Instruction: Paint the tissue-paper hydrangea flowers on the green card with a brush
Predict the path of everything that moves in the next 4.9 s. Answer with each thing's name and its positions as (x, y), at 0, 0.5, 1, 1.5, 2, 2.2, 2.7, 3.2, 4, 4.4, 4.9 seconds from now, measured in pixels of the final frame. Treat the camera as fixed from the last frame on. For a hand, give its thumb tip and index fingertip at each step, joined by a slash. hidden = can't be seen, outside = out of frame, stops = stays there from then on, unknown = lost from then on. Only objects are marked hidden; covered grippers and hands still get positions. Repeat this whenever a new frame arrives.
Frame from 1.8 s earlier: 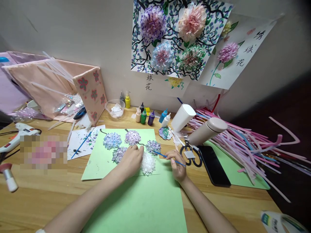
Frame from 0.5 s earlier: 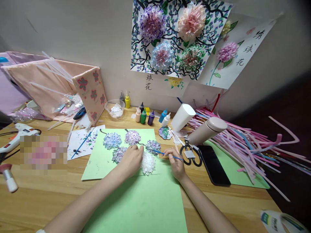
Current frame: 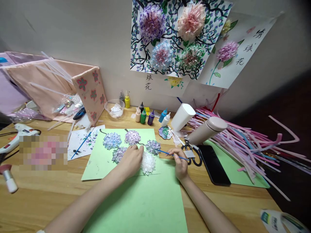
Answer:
blue paintbrush: (171, 154) (180, 143) (178, 141) stops
right hand: (175, 154)/(170, 156) (183, 143)/(178, 143) (179, 143)/(173, 141) (177, 143)/(171, 141) (177, 143)/(171, 141) (177, 143)/(170, 141) (177, 143)/(171, 140) (177, 143)/(171, 140) (178, 143)/(172, 140) stops

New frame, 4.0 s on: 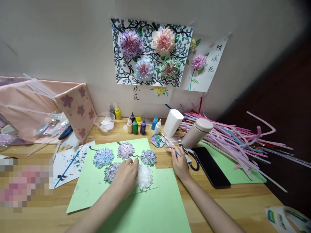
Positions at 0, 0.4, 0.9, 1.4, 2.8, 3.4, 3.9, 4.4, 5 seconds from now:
right hand: (172, 150)/(166, 148) (172, 149)/(165, 148) (173, 148)/(166, 148) (174, 148)/(167, 148) (171, 151)/(164, 152) (169, 151)/(163, 150) stops

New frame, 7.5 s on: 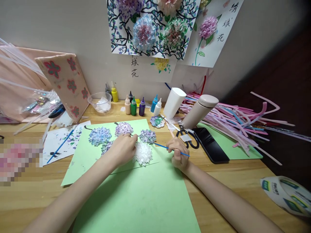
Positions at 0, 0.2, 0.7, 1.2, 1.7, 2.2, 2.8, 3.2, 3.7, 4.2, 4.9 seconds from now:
blue paintbrush: (171, 150) (169, 149) (170, 149) (171, 145) (171, 142) (173, 146) (172, 143) (180, 133) (173, 133) (172, 135) (174, 136)
left hand: (131, 144)/(134, 145) (132, 144)/(134, 145) (131, 144)/(135, 144) (131, 145)/(135, 144) (131, 144)/(135, 143) (131, 144)/(135, 143) (131, 145)/(135, 143) (131, 144)/(134, 144) (131, 144)/(134, 145) (132, 144)/(134, 145) (123, 175)/(122, 177)
right hand: (175, 149)/(169, 154) (173, 149)/(166, 154) (176, 147)/(169, 154) (178, 142)/(171, 150) (176, 140)/(169, 146) (180, 143)/(173, 149) (178, 139)/(172, 147) (189, 130)/(183, 136) (182, 129)/(177, 134) (181, 131)/(175, 136) (182, 136)/(176, 137)

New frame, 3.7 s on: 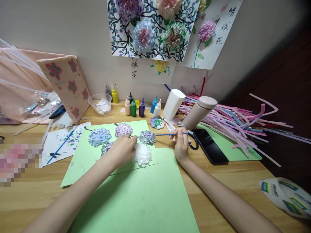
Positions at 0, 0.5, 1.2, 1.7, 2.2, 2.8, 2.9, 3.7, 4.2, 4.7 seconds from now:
blue paintbrush: (173, 134) (172, 136) (173, 137) (175, 132) (179, 130) (174, 130) (175, 130) (168, 129) stops
left hand: (131, 145)/(133, 146) (131, 145)/(134, 146) (123, 176)/(121, 178) (114, 167)/(115, 171) (115, 165)/(117, 167) (121, 170)/(130, 159) (121, 170)/(130, 159) (117, 169)/(128, 161) (114, 170)/(128, 161) (114, 170)/(128, 161)
right hand: (181, 130)/(176, 135) (181, 133)/(175, 137) (182, 137)/(176, 138) (185, 131)/(179, 134) (181, 128)/(174, 130) (174, 129)/(168, 129) (174, 129)/(168, 128) (169, 130)/(162, 128) stops

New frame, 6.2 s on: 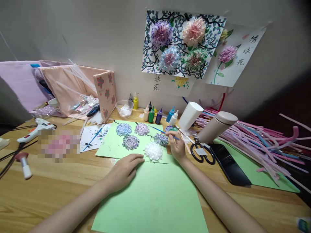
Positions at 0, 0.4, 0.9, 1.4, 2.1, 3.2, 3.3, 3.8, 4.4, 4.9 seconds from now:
blue paintbrush: (166, 133) (161, 137) (162, 136) (163, 135) (163, 135) (163, 135) (164, 135) (168, 135) (185, 132) (184, 133)
right hand: (172, 136)/(167, 135) (170, 140)/(164, 139) (170, 138)/(165, 137) (171, 137)/(165, 136) (171, 137)/(165, 136) (171, 136)/(165, 136) (172, 136)/(166, 136) (178, 137)/(170, 138) (191, 132)/(186, 135) (190, 132)/(184, 135)

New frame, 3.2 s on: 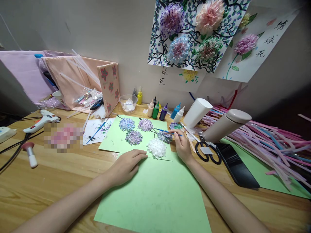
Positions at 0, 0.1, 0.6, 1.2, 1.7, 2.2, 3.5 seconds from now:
blue paintbrush: (167, 131) (168, 131) (173, 132) (190, 129) (190, 130) (190, 132) (165, 132)
right hand: (175, 133)/(169, 133) (177, 133)/(170, 133) (183, 134)/(175, 134) (198, 129)/(191, 132) (196, 129)/(190, 132) (199, 130)/(191, 136) (174, 136)/(167, 134)

